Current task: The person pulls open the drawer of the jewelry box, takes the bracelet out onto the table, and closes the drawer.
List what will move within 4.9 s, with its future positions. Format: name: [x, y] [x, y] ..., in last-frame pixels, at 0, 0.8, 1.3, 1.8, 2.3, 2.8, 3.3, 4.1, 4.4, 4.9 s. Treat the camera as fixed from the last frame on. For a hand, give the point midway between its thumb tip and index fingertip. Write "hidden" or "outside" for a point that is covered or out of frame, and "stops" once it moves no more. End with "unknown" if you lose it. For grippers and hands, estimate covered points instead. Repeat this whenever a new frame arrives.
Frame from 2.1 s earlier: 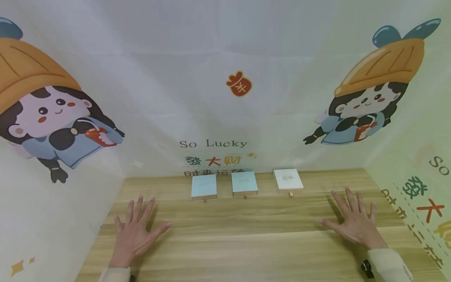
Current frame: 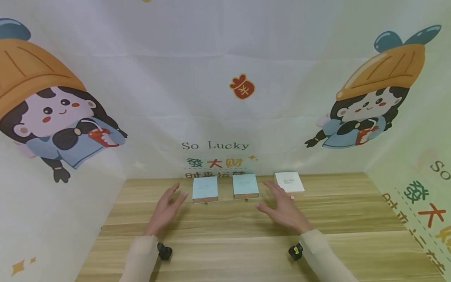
light blue jewelry box: [205, 189] [205, 189] [205, 189] [205, 189] [205, 189] [204, 189] [202, 195] [198, 207] [197, 213] [196, 217]
left hand: [180, 183] [185, 176] [189, 174] [192, 175] [193, 175] [192, 176] [186, 185] [184, 206] [184, 213] [184, 220]
right hand: [251, 189] [231, 186] [220, 189] [213, 189] [211, 190] [210, 190] [211, 191] [210, 193] [207, 196] [205, 200]

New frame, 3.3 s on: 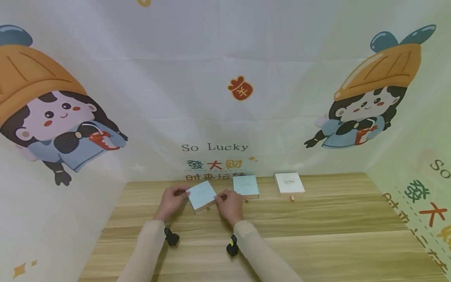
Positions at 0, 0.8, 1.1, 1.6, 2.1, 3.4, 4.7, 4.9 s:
light blue jewelry box: [202, 197] [199, 209] [197, 215] [197, 219] [198, 219] stops
left hand: [187, 187] [184, 208] [184, 215] [185, 222] [184, 213] [204, 213] stops
right hand: [211, 193] [210, 195] [208, 198] [206, 201] [207, 200] [207, 212] [215, 213] [217, 213]

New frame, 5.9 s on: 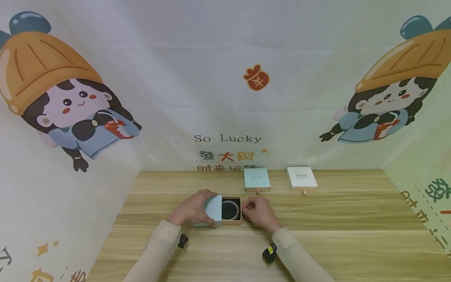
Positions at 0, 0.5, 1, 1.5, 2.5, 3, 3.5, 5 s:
translucent bangle bracelet: [228, 210] [228, 210] [228, 210] [228, 210] [232, 211] [232, 211] [232, 209] [216, 250]
right hand: [237, 205] [242, 205] [242, 205] [241, 202] [221, 202] [221, 204] [220, 205] [206, 243]

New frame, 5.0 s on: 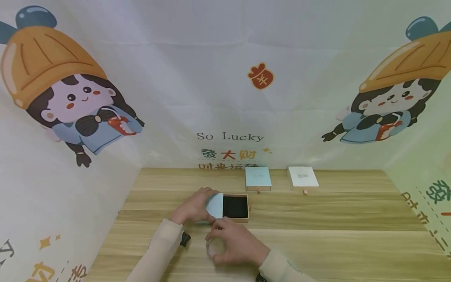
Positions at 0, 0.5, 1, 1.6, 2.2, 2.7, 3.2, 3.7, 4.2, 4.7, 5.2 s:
translucent bangle bracelet: [217, 248] [214, 261] stops
right hand: [207, 241] [203, 255] [202, 255] [206, 245] [213, 215] [230, 190] [243, 196] [244, 205] [243, 203] [238, 203] [231, 203]

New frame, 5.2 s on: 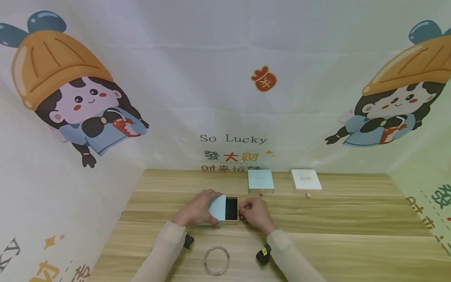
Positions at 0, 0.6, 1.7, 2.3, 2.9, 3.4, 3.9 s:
left hand: [216, 204] [217, 205] [208, 194] [199, 206] [199, 206] [198, 202] [199, 193]
right hand: [234, 205] [223, 205] [222, 196] [219, 196] [218, 200] [223, 205] [222, 211]

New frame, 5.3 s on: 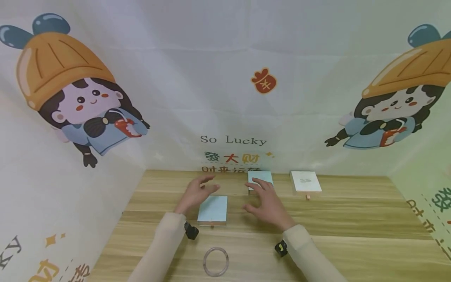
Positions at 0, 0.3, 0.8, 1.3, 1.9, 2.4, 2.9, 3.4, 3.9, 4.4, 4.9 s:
light blue jewelry box: [260, 182] [260, 182] [260, 182] [261, 182] [260, 183] [259, 184] [257, 189] [256, 197] [255, 204] stops
left hand: [213, 177] [226, 170] [240, 168] [245, 171] [245, 172] [243, 176] [240, 187] [242, 197] [243, 205] [243, 206] [245, 200]
right hand: [238, 191] [248, 184] [259, 180] [260, 181] [261, 182] [261, 183] [262, 185] [259, 189] [257, 191] [257, 192] [259, 189]

